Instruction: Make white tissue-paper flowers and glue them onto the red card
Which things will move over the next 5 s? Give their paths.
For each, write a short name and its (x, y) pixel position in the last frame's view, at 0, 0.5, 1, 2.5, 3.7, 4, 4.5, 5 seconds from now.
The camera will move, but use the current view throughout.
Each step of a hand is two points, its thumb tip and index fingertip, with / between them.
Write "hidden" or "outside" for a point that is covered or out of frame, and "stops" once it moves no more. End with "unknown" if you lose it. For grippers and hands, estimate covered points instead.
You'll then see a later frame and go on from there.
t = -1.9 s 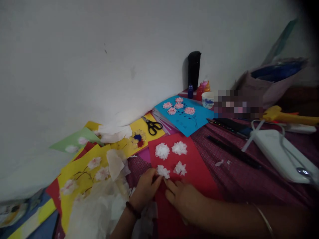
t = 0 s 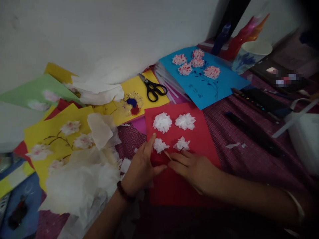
thin wooden stick: (168, 157) (186, 175) (214, 176) hidden (228, 208) (242, 207) (249, 211) (244, 203)
small white tissue piece: hidden hidden hidden hidden (183, 187) (186, 194) (190, 198) (201, 216)
left hand: (161, 165)/(156, 135) (141, 151)/(147, 146) (145, 187)/(148, 181) (146, 190)/(154, 175) (175, 187)/(179, 187) (175, 191)/(177, 188) (180, 195)/(169, 180) (191, 214)/(190, 215)
right hand: (181, 175)/(168, 166) (191, 179)/(180, 180) (216, 184)/(206, 181) unknown

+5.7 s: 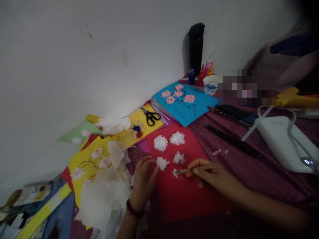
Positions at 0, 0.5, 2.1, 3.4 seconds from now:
thin wooden stick: (198, 169) (189, 169) (215, 188) (215, 191)
small white tissue piece: (175, 173) (170, 166) hidden hidden
left hand: (156, 167)/(158, 162) (164, 161)/(167, 162) (134, 167)/(137, 164) (167, 186)/(162, 169)
right hand: (191, 168)/(190, 173) (184, 170)/(179, 171) (210, 189)/(204, 192) (213, 194)/(208, 193)

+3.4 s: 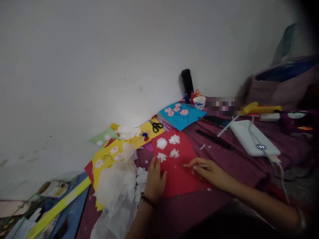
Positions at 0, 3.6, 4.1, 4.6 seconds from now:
small white tissue piece: hidden (171, 176) (172, 171) (180, 161)
left hand: (165, 174)/(162, 161) (170, 170)/(170, 177) unknown

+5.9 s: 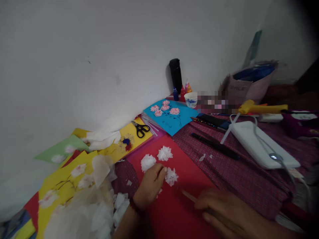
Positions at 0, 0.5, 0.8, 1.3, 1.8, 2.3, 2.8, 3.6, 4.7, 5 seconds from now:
thin wooden stick: (209, 210) (214, 206) (215, 206) (215, 208) (210, 200) (206, 198) (208, 188) (207, 181) (192, 153) (192, 153)
left hand: (166, 169)/(166, 178) (154, 170)/(157, 173) (164, 176)/(167, 176) (174, 174)/(175, 180) (173, 173)/(176, 178) (173, 170)/(175, 171) (172, 169)/(175, 173) (173, 185)/(177, 174) (135, 182)/(138, 183) (168, 180)/(173, 175)
right hand: (207, 214)/(197, 216) (210, 207)/(205, 214) (210, 206)/(207, 214) (211, 208)/(204, 210) (207, 200)/(192, 192) (203, 201)/(190, 194) (204, 193)/(192, 189) (205, 181)/(198, 187) unknown

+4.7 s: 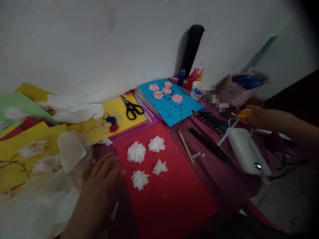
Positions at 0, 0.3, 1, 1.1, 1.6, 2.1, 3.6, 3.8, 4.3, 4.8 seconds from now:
yellow hot glue gun: hidden hidden hidden (193, 166) (200, 193) (187, 196) (189, 202) (195, 196) (191, 193) (187, 192)
left hand: (120, 172)/(123, 172) (158, 172)/(164, 167) (162, 174)/(166, 174) (162, 174)/(166, 172) (164, 166)/(163, 170) (165, 165)/(163, 169) (165, 163)/(161, 167) (165, 158)/(157, 165) (167, 176)/(163, 168) (157, 165)/(162, 169)

